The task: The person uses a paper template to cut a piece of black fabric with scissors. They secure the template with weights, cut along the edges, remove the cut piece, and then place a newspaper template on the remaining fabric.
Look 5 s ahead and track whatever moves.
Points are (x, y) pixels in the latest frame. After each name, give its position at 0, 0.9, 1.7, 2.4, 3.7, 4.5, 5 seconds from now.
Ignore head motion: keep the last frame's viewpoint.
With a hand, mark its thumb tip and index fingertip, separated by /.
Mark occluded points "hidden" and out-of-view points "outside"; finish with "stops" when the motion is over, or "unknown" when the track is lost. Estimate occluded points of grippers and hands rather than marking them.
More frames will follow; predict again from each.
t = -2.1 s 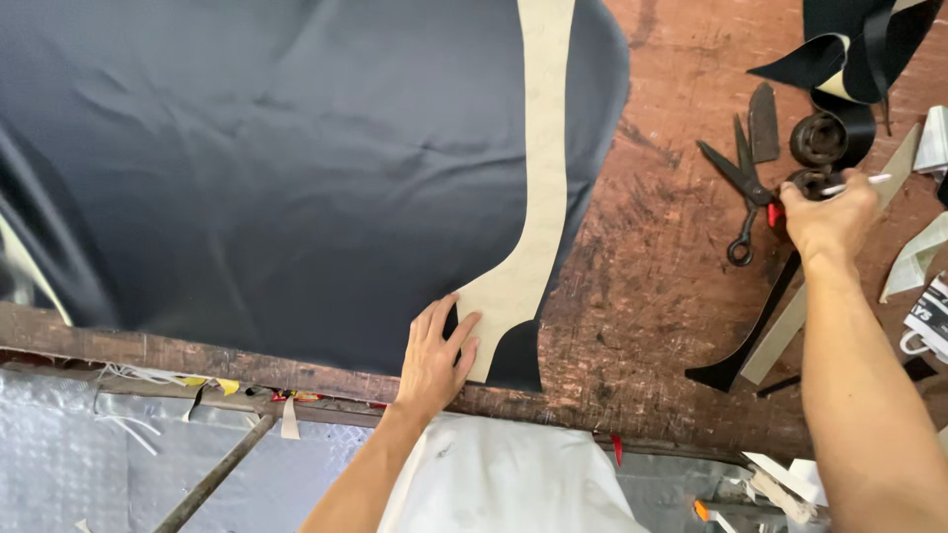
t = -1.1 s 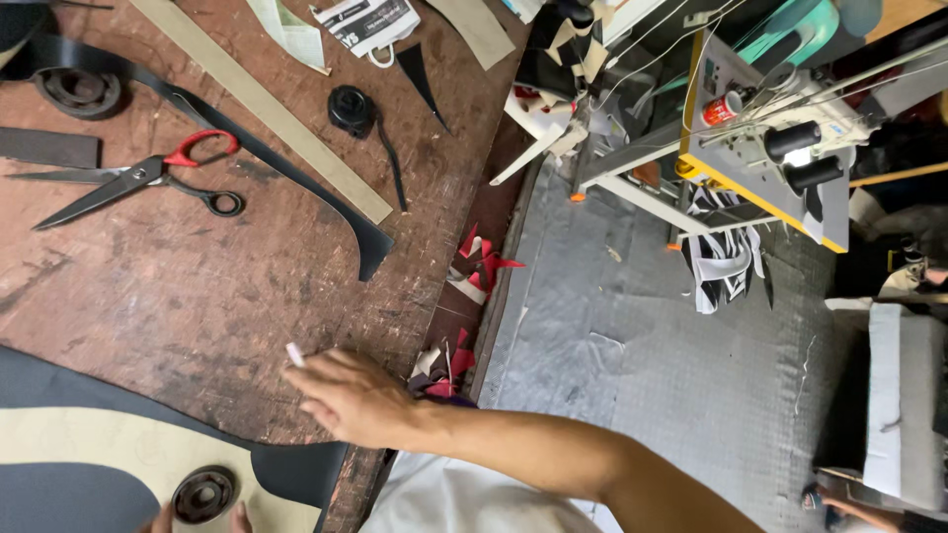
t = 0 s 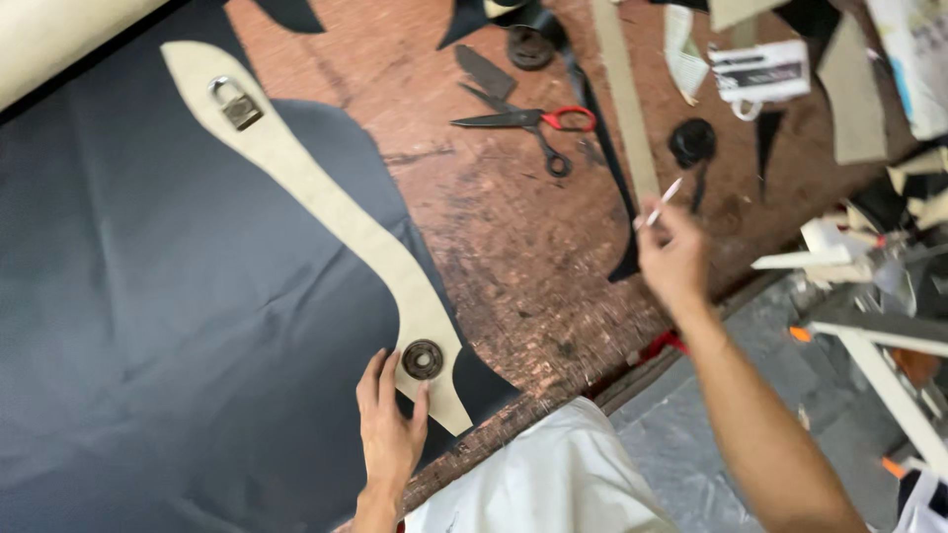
scissors with red and black handles: (530, 118) (530, 118) (530, 118) (534, 145) (509, 514) (491, 503) (474, 499)
flat tapered metal bar weight: (484, 71) (451, 75) (355, 238) stops
white marking pencil: (664, 201) (470, 53) (463, 72) (446, 65) hidden hidden hidden
left hand: (423, 386)/(394, 352) (366, 421)/(346, 406) (299, 293)/(283, 280) (249, 133)/(202, 96) (400, 471)/(424, 447) (396, 461)/(419, 441) (389, 449)/(407, 430)
right hand: (639, 219)/(645, 199) (439, 95)/(443, 71) (448, 112)/(449, 90) (546, 178)/(549, 144) outside outside outside/(478, 530)

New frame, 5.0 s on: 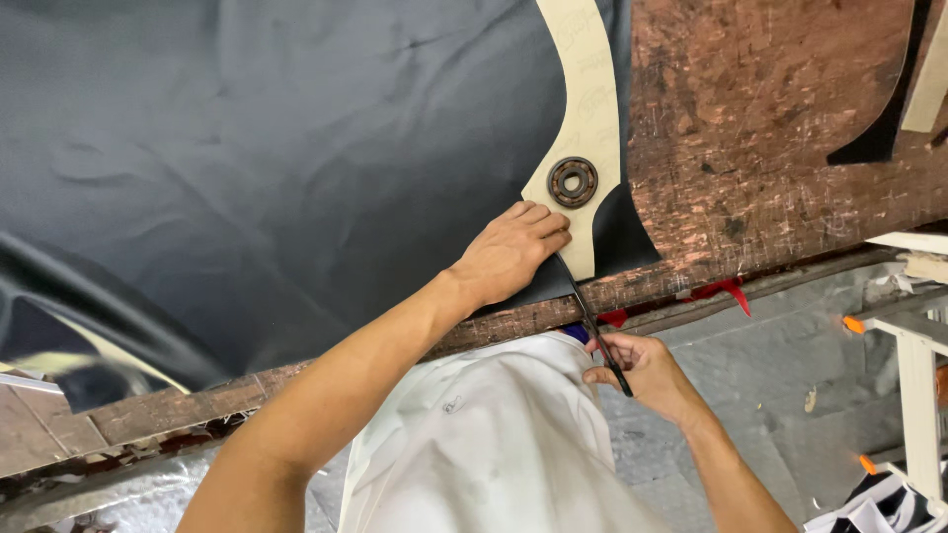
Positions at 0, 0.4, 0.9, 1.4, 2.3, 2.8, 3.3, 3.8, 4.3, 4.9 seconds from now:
scissors with red and black handles: (591, 326) (591, 324) (583, 295) (578, 284) (628, 361) (609, 334) (608, 335) (601, 320) (579, 314) (551, 309)
left hand: (544, 250)/(566, 236) (576, 278)/(573, 253) (586, 287)/(581, 259) (587, 296)/(581, 256) (577, 225)/(610, 176) (566, 233)/(611, 175) (564, 233)/(611, 173) (564, 232)/(611, 176) (584, 207)/(600, 191) (568, 209)/(595, 194)
right hand: (583, 378)/(587, 354) (578, 366)/(580, 342) (573, 351)/(573, 330) (577, 340)/(587, 332) (623, 421)/(621, 397) (588, 391)/(595, 364) (584, 389)/(598, 373) (574, 370)/(588, 358) (551, 362)/(559, 352) (515, 340)/(521, 332)

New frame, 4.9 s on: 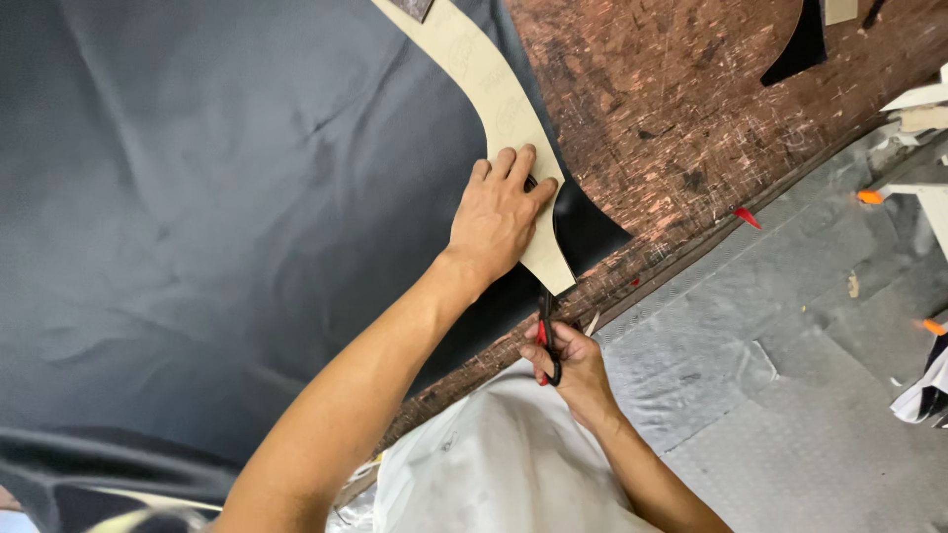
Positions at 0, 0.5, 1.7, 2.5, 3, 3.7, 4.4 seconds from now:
scissors with red and black handles: (547, 306) (523, 295) (506, 281) (671, 335) (668, 246) (628, 219) (625, 224)
small black fabric corner scrap: (588, 230) (588, 230) (588, 230) (650, 292) hidden hidden hidden
left hand: (527, 210)/(547, 187) (519, 212)/(547, 186) (516, 216)/(550, 180) (523, 216)/(549, 173) (542, 277)/(513, 252) (556, 271)/(525, 245) (555, 269)/(524, 244)
right hand: (522, 347)/(526, 337) (490, 330)/(497, 323) (477, 290)/(480, 287) (634, 359)/(634, 359) (717, 283)/(691, 256) (700, 239)/(680, 213) (694, 245)/(677, 217)

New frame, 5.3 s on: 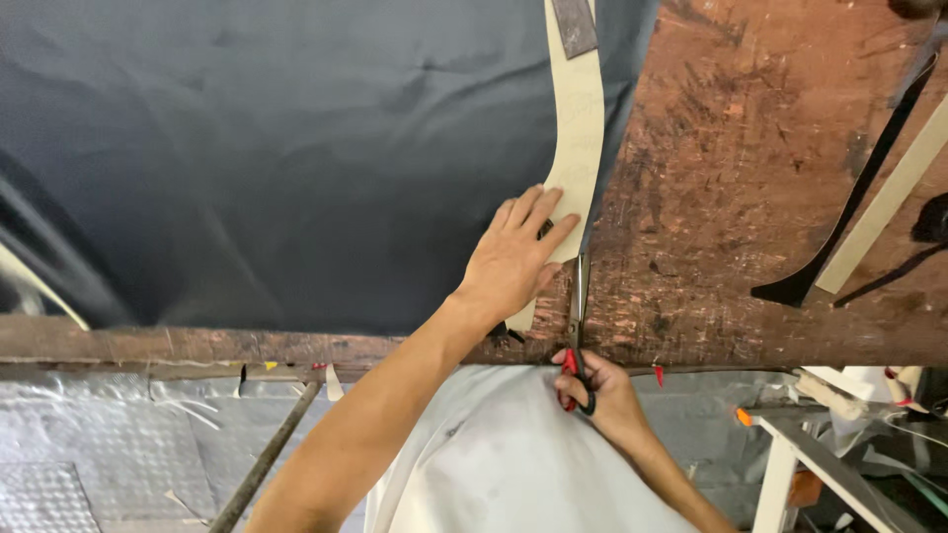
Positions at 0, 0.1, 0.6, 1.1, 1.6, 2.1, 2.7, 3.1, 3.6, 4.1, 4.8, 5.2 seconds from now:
scissors with red and black handles: (578, 326) (571, 323) (562, 320) (567, 304) (572, 289) (580, 272) (588, 247) (595, 224) (602, 204) (607, 185) (613, 161) (611, 138)
left hand: (553, 269)/(573, 215) (553, 268)/(579, 218) (549, 261)/(577, 219) (547, 261)/(575, 216) (549, 262)/(572, 210) (547, 261)/(570, 208) (547, 260)/(568, 204) (548, 258)/(567, 202) (550, 253)/(567, 197) (558, 165)/(579, 112) (563, 93)/outside (565, 92)/outside
right hand: (556, 379)/(556, 365) (542, 373)/(544, 358) (523, 366)/(535, 355) (526, 347)/(540, 339) (535, 332)/(548, 322) (544, 315)/(556, 306) (554, 290)/(565, 282) (562, 271)/(573, 261) (571, 253)/(580, 244) (581, 240)/(591, 228) (590, 215)/(603, 210) (587, 195)/(603, 186)

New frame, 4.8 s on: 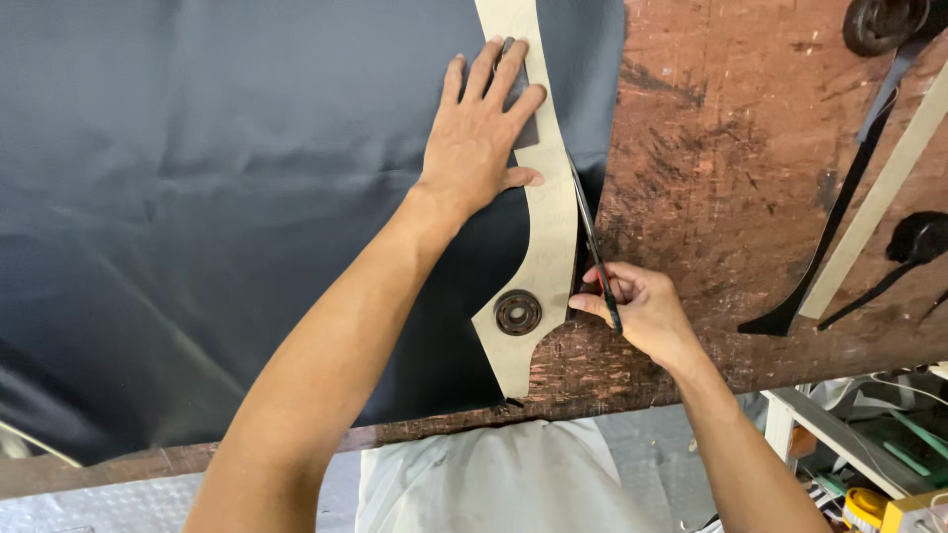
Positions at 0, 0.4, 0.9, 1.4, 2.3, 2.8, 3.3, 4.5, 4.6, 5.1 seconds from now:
scissors with red and black handles: (592, 241) (588, 219) (583, 195) (587, 173) (582, 124) (572, 83) (563, 61) outside outside outside
left hand: (534, 183)/(539, 90) (536, 182)/(531, 95) (540, 178)/(533, 81) (526, 18)/outside outside outside unknown
right hand: (575, 301)/(588, 290) (570, 280)/(585, 267) (560, 255)/(576, 243) (563, 235)/(576, 222) (553, 184)/(566, 170) (542, 147)/(555, 134) (533, 127)/(546, 115) (508, 29)/(524, 29) (507, 23)/(522, 24) outside

